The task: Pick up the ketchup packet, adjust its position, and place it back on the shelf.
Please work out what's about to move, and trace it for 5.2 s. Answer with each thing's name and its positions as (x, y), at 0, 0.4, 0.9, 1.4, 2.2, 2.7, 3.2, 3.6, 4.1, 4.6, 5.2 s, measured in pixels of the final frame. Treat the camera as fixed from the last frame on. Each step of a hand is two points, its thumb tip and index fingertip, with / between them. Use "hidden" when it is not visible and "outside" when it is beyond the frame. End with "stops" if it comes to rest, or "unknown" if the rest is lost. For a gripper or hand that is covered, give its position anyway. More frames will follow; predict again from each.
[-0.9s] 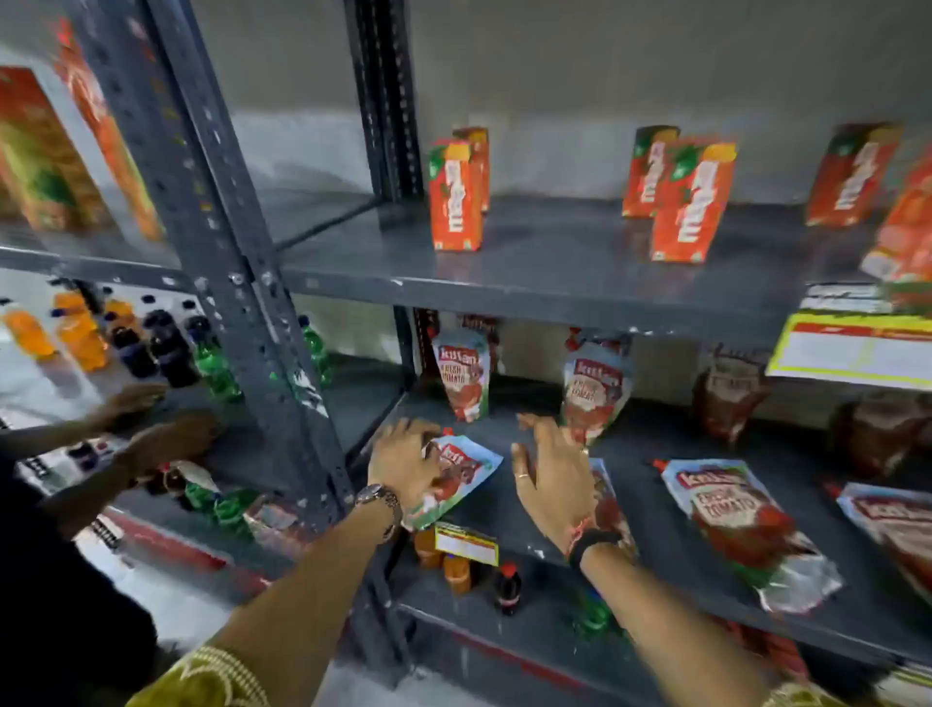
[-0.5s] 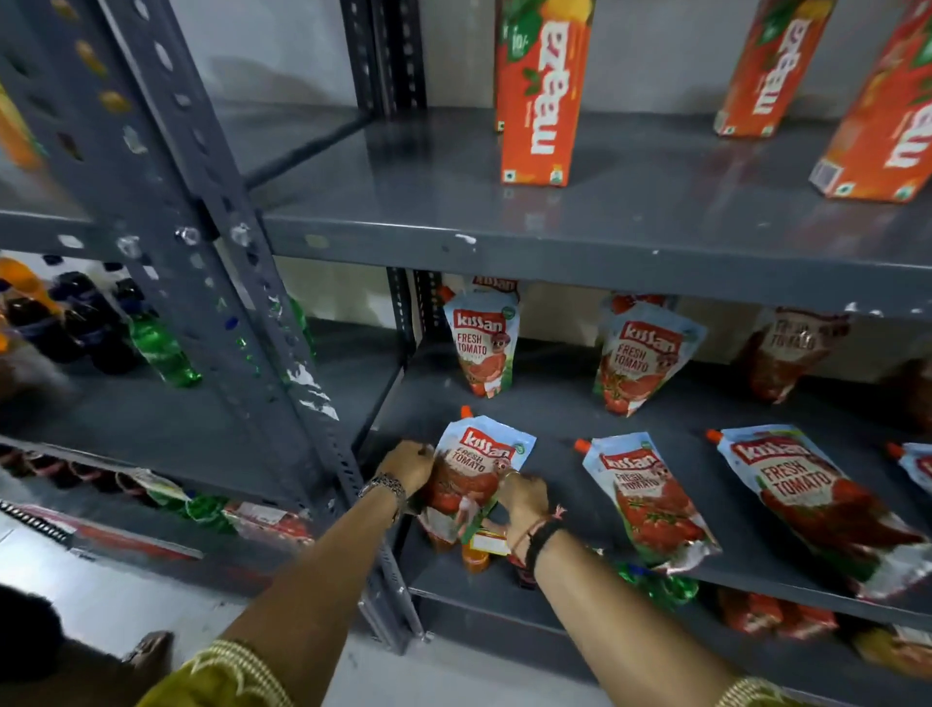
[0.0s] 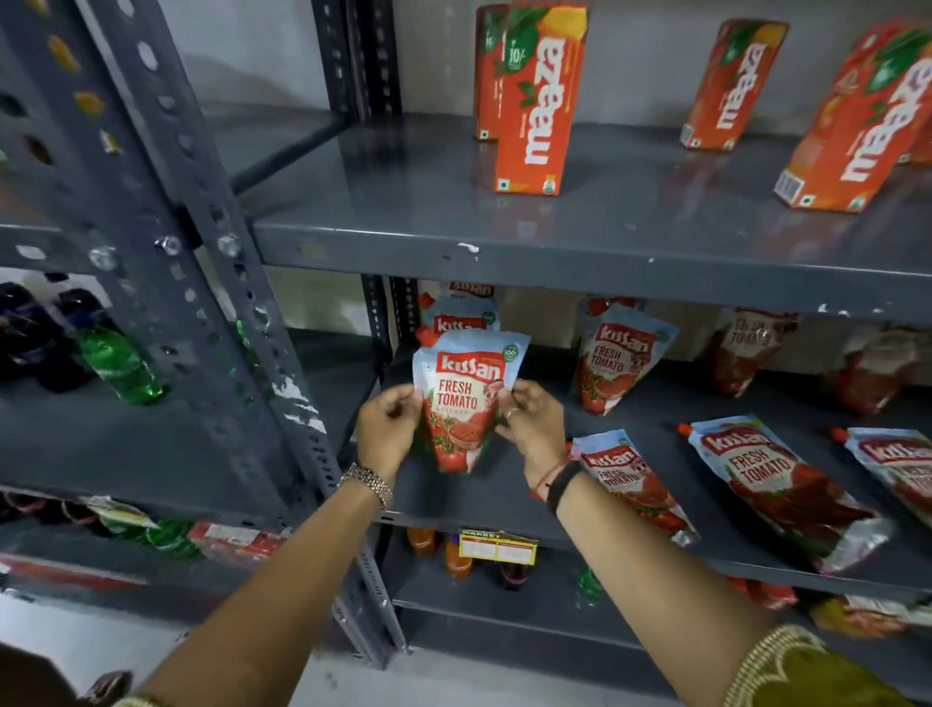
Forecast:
small Kissan ketchup pouch: (463, 396) (449, 417) stops
small Kissan ketchup pouch: (633, 485) (633, 485) (628, 493) (611, 422) (623, 424) stops
large Kissan ketchup pouch: (779, 488) (779, 488) (779, 488) (779, 488) (787, 491) (846, 412) (831, 427) stops
large Kissan ketchup pouch: (899, 466) (899, 466) (899, 466) (899, 466) (899, 466) (899, 466) outside (921, 500) outside outside outside
left hand: (418, 397)/(422, 393) (416, 442)/(399, 428) (611, 490)/(614, 500) (577, 418)/(583, 417) (761, 482)/(751, 505) (807, 404)/(786, 390) (769, 469)/(790, 481) outside outside outside/(905, 455) outside
right hand: (497, 390)/(496, 388) (521, 412)/(519, 396) (648, 483)/(657, 486) (643, 431)/(650, 425) (804, 476)/(819, 495) (885, 418)/(885, 408) outside outside outside outside outside

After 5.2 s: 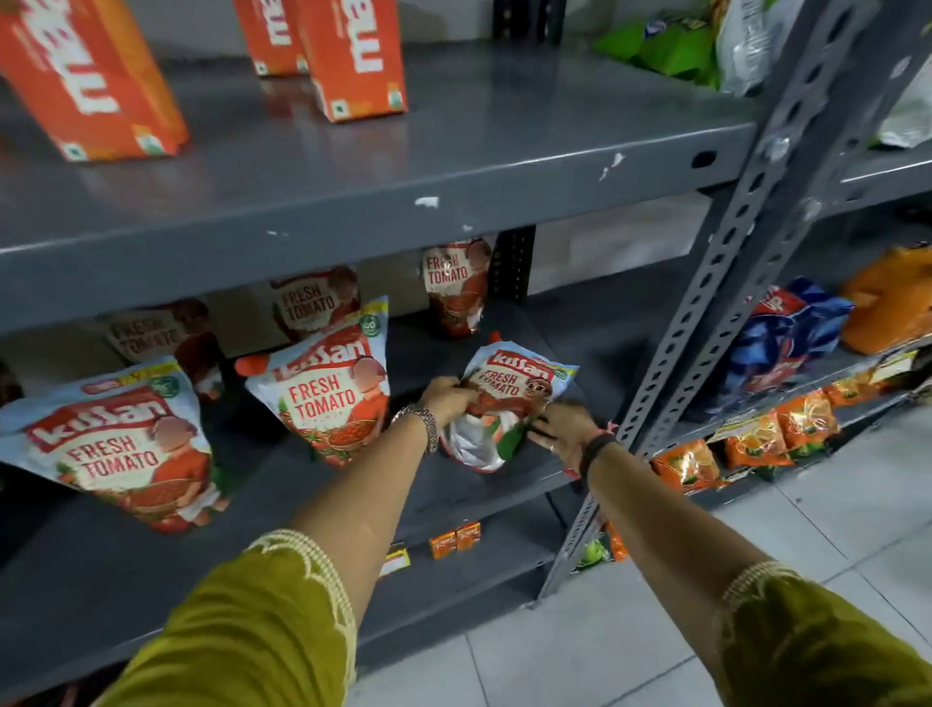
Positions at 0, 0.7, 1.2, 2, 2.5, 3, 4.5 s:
large Kissan ketchup pouch: (326, 391) (326, 391) (326, 391) (335, 394) (346, 384) (366, 393) (366, 393)
large Kissan ketchup pouch: (502, 401) (507, 346) (505, 337) (515, 344) stops
left hand: (484, 401)/(479, 400) (483, 359)/(473, 342) (520, 398)/(499, 366) (315, 423)/(324, 410) (302, 423)/(314, 398) (83, 508)/(115, 521) outside
right hand: (536, 408)/(526, 399) (550, 334)/(547, 316) (537, 368)/(531, 324) (386, 392)/(386, 382) (401, 385)/(383, 380) (231, 466)/(237, 447) outside

